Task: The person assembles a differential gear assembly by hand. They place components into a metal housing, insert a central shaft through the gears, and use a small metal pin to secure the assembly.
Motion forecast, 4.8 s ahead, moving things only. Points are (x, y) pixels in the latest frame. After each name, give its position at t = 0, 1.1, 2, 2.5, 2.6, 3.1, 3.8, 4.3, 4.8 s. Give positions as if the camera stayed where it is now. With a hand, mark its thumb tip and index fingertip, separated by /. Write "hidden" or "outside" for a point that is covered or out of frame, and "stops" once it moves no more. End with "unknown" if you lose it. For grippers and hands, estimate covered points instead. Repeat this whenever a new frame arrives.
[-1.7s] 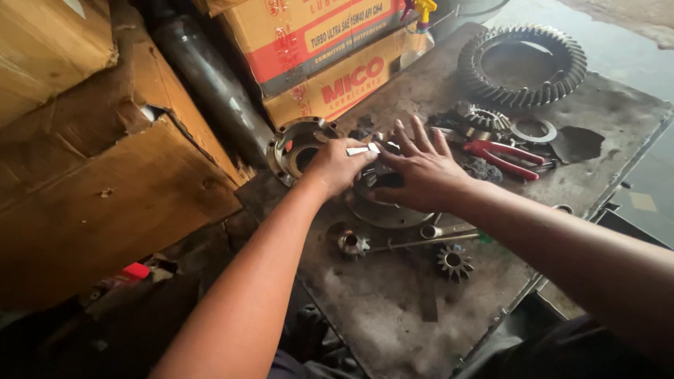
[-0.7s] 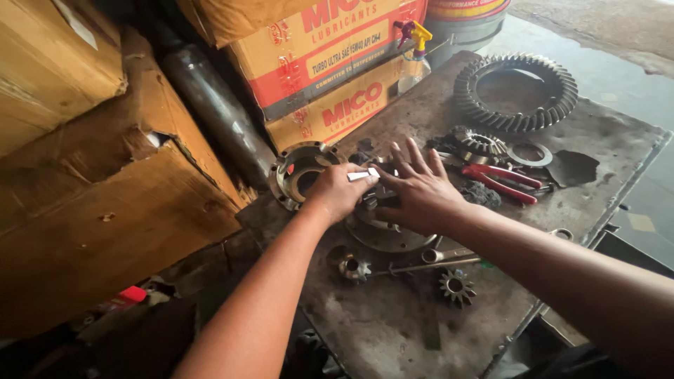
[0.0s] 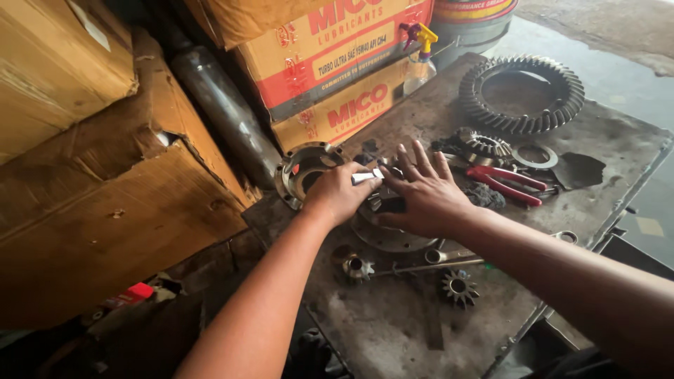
shiny steel cross shaft: (377, 174) (375, 177) (376, 177) (376, 181) (378, 182) (360, 181) (366, 185) stops
small dark sandpaper piece: hidden hidden hidden (399, 172) (410, 158) hidden hidden hidden hidden
left hand: (378, 182)/(367, 171) (373, 186)/(361, 177) (373, 187)/(361, 180) (374, 191)/(363, 185) (373, 193)/(363, 180) (364, 191)/(362, 191) (372, 195)/(364, 179) (369, 195)/(363, 184) (370, 188)/(365, 174)
right hand: (378, 223)/(383, 168) (378, 229)/(381, 178) (375, 234)/(374, 173) (407, 184)/(392, 171) (416, 162)/(410, 154) (383, 218)/(367, 168) (386, 194)/(372, 169) (392, 227)/(378, 169) (378, 224)/(376, 168)

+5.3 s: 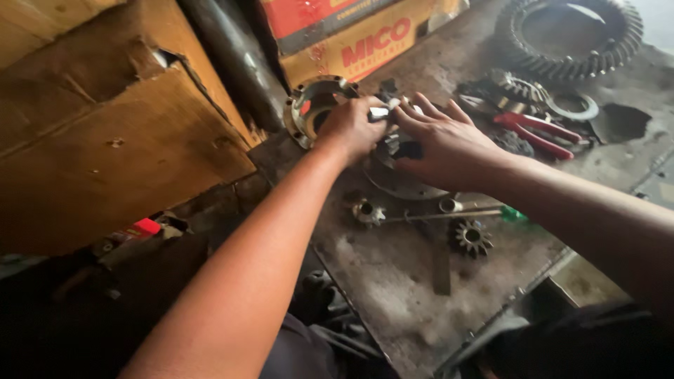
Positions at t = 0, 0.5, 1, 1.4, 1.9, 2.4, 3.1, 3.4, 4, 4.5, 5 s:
shiny steel cross shaft: (389, 109) (401, 115) (388, 114) (385, 113) (401, 106) (385, 121) (384, 116) (389, 90) (397, 101) (407, 94) (417, 86)
small dark sandpaper piece: hidden (406, 105) (411, 137) (415, 164) (420, 200) (437, 122) (399, 131) (411, 102) (454, 59) hidden hidden
left hand: (395, 122)/(388, 106) (403, 125)/(393, 110) (399, 124)/(392, 109) (395, 118)/(387, 108) (401, 109)/(389, 110) (376, 92)/(371, 103) (393, 91)/(385, 112) (387, 60)/(396, 76) (386, 86)/(402, 115) (372, 45)/(395, 99) (380, 36)/(398, 96)
right hand: (399, 167)/(397, 104) (413, 115)/(401, 102) (407, 117)/(393, 101) (411, 116)/(398, 99) (433, 186)/(411, 181) (453, 116)/(446, 112) (399, 149)/(397, 115) (406, 117)/(409, 104) (464, 78)/(455, 50) (409, 151)/(391, 92) (416, 154)/(389, 94)

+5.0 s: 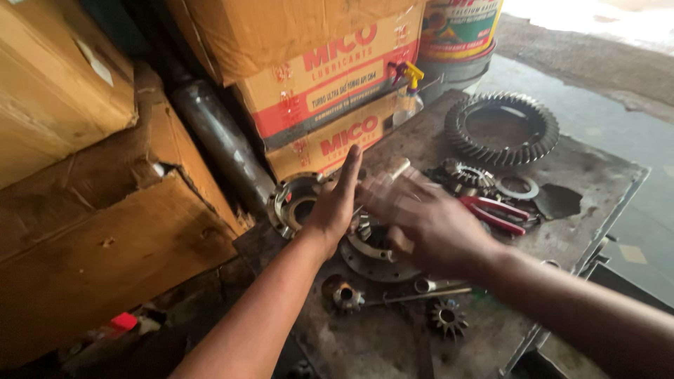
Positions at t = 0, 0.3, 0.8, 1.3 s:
shiny steel cross shaft: (385, 181) (370, 189) (368, 189) (366, 185)
left hand: (350, 148)/(371, 187) (353, 151)/(370, 165) (354, 151)/(381, 180) (357, 149)/(375, 173)
right hand: (391, 240)/(362, 192) (388, 218)/(374, 174) stops

